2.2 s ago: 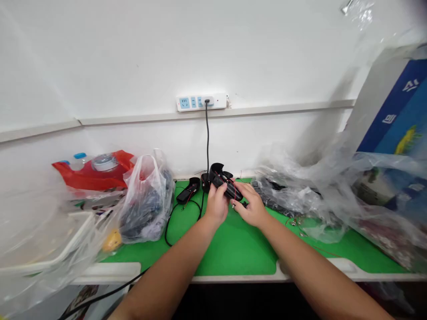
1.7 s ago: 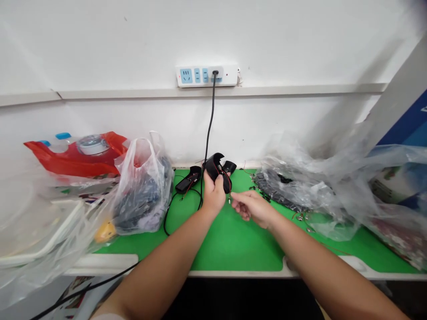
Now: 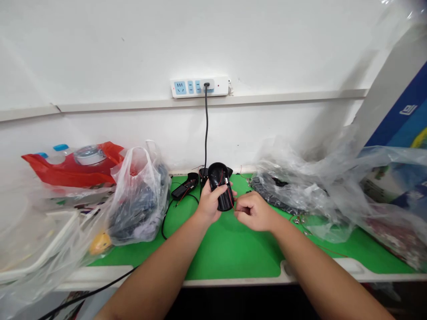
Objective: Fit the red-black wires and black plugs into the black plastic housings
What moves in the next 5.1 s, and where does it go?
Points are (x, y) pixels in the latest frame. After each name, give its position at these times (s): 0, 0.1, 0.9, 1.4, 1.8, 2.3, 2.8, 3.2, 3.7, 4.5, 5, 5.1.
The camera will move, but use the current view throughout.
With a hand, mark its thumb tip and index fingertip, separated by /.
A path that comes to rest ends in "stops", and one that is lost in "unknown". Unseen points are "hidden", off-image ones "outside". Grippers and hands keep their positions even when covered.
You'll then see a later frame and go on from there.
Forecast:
black plastic housing with red-black wires: (221, 186) (222, 187) (232, 192) (233, 193) (233, 194) (226, 191) (229, 194) (227, 197) (226, 200) (223, 203) (218, 201) (219, 200)
small black plug: hidden hidden hidden hidden hidden hidden (243, 197) (245, 186) (242, 188) (232, 191) stops
left hand: (227, 186)/(223, 179) (228, 187)/(223, 180) (230, 196)/(232, 181) (232, 196)/(234, 182) (233, 196)/(232, 183) (231, 190)/(228, 180) (234, 195)/(232, 186) (231, 189)/(230, 184) (234, 194)/(226, 186) (227, 193)/(229, 190) (225, 193)/(226, 189) (225, 192)/(224, 187)
right hand: (237, 215)/(244, 218) (233, 215)/(245, 219) (237, 195)/(245, 195) (238, 196)/(248, 198) (237, 197)/(246, 199) (252, 217)/(251, 217) (242, 205)/(245, 208) (249, 189)/(245, 184) (246, 189)/(242, 186) (241, 201)/(231, 197) stops

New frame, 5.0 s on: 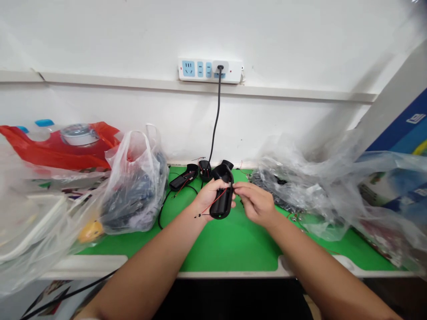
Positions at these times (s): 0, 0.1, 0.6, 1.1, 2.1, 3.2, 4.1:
small black plug: (232, 187) (233, 185) (233, 185) (234, 189) (243, 180) (241, 185) (240, 186)
left hand: (229, 186)/(229, 182) (229, 185)/(228, 180) (229, 184)/(226, 179) (230, 187)/(227, 180) (237, 187)/(228, 173) (237, 186)/(223, 166) (237, 188)/(228, 168)
right hand: (243, 198)/(234, 193) (243, 198)/(235, 192) (242, 199)/(233, 194) (243, 200)/(236, 198) (247, 183)/(245, 178) (246, 187)/(242, 182) (243, 189)/(240, 186)

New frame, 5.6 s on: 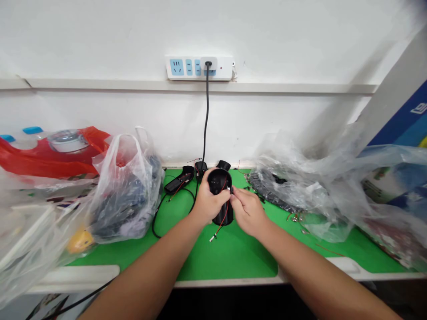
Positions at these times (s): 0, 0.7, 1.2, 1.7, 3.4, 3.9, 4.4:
black plastic housing with red-black wires: (221, 196) (220, 196) (233, 197) (235, 190) hidden hidden hidden
black plastic housing with red-black wires: (223, 166) (223, 166) (223, 166) (223, 166) (217, 174) (239, 171) (228, 173)
left hand: (228, 191)/(220, 171) (229, 191)/(222, 177) (246, 204)/(240, 184) (244, 203)/(238, 182) unknown
right hand: (231, 197)/(227, 201) (231, 195)/(226, 199) (244, 185)/(238, 170) (241, 194)/(242, 172) (217, 180)/(214, 174) (246, 182)/(243, 171) (244, 193)/(236, 180)

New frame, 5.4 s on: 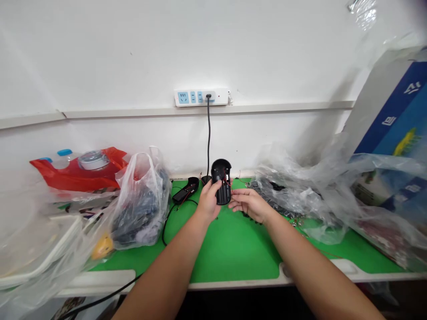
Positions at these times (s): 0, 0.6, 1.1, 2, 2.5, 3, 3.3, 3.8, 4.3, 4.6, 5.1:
black plastic housing with red-black wires: (222, 181) (219, 182) (217, 184) (226, 198) (224, 197) (225, 196) (227, 197) (225, 196) (228, 198) stops
small black plug: hidden hidden hidden hidden (245, 187) (241, 188) (241, 190) (239, 194) stops
left hand: (222, 181)/(225, 177) (222, 182)/(218, 173) (221, 180)/(216, 175) (235, 193)/(230, 189) (232, 191)/(228, 188) (233, 189)/(225, 183) (235, 191)/(227, 181) (233, 190)/(224, 178) (237, 193)/(228, 179) stops
right hand: (233, 199)/(229, 196) (245, 191)/(240, 185) (233, 204)/(227, 193) (246, 211)/(247, 214) (241, 197)/(241, 199) (243, 192)/(239, 186) (243, 192)/(240, 188) (242, 195)/(239, 192) (242, 196)/(240, 192) (242, 197)/(241, 193) (239, 196)/(238, 195)

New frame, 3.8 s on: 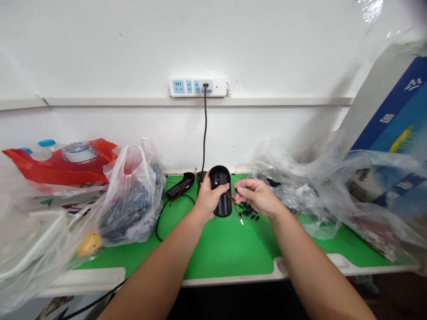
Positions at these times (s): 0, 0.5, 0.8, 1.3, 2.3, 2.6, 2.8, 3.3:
black plastic housing with red-black wires: (221, 191) (224, 193) (224, 194) (224, 194) (221, 194) (223, 195) (228, 200) (233, 188)
left hand: (229, 185)/(220, 173) (233, 188)/(224, 174) (234, 190)/(225, 173) (232, 190)/(224, 174) (228, 189)/(224, 177) (231, 191)/(227, 182) (238, 197)/(235, 187) (245, 200)/(240, 182)
right hand: (238, 190)/(236, 187) (238, 191)/(236, 188) (238, 192)/(237, 188) (235, 191)/(234, 190) (229, 196)/(225, 198) (235, 186)/(229, 183) (240, 183)/(234, 171) (236, 188)/(235, 173)

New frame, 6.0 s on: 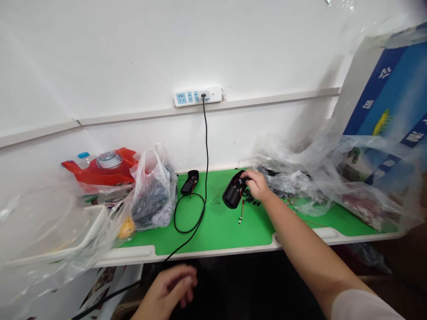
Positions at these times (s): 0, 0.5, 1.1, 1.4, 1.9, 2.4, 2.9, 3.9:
black plastic housing with red-black wires: (235, 189) (236, 181) (221, 180) (222, 182) (222, 187) stops
left hand: (199, 263)/(204, 257) (238, 184)/(238, 181) (224, 180)/(224, 178) (223, 180)/(225, 178) (228, 183)/(227, 181) (229, 185)/(225, 181) stops
right hand: (248, 181)/(241, 180) (249, 174)/(240, 169) (242, 202)/(250, 202) (244, 200)/(247, 201) (237, 185)/(234, 178) (236, 182)/(234, 180) (235, 182)/(234, 182) (232, 185)/(231, 183)

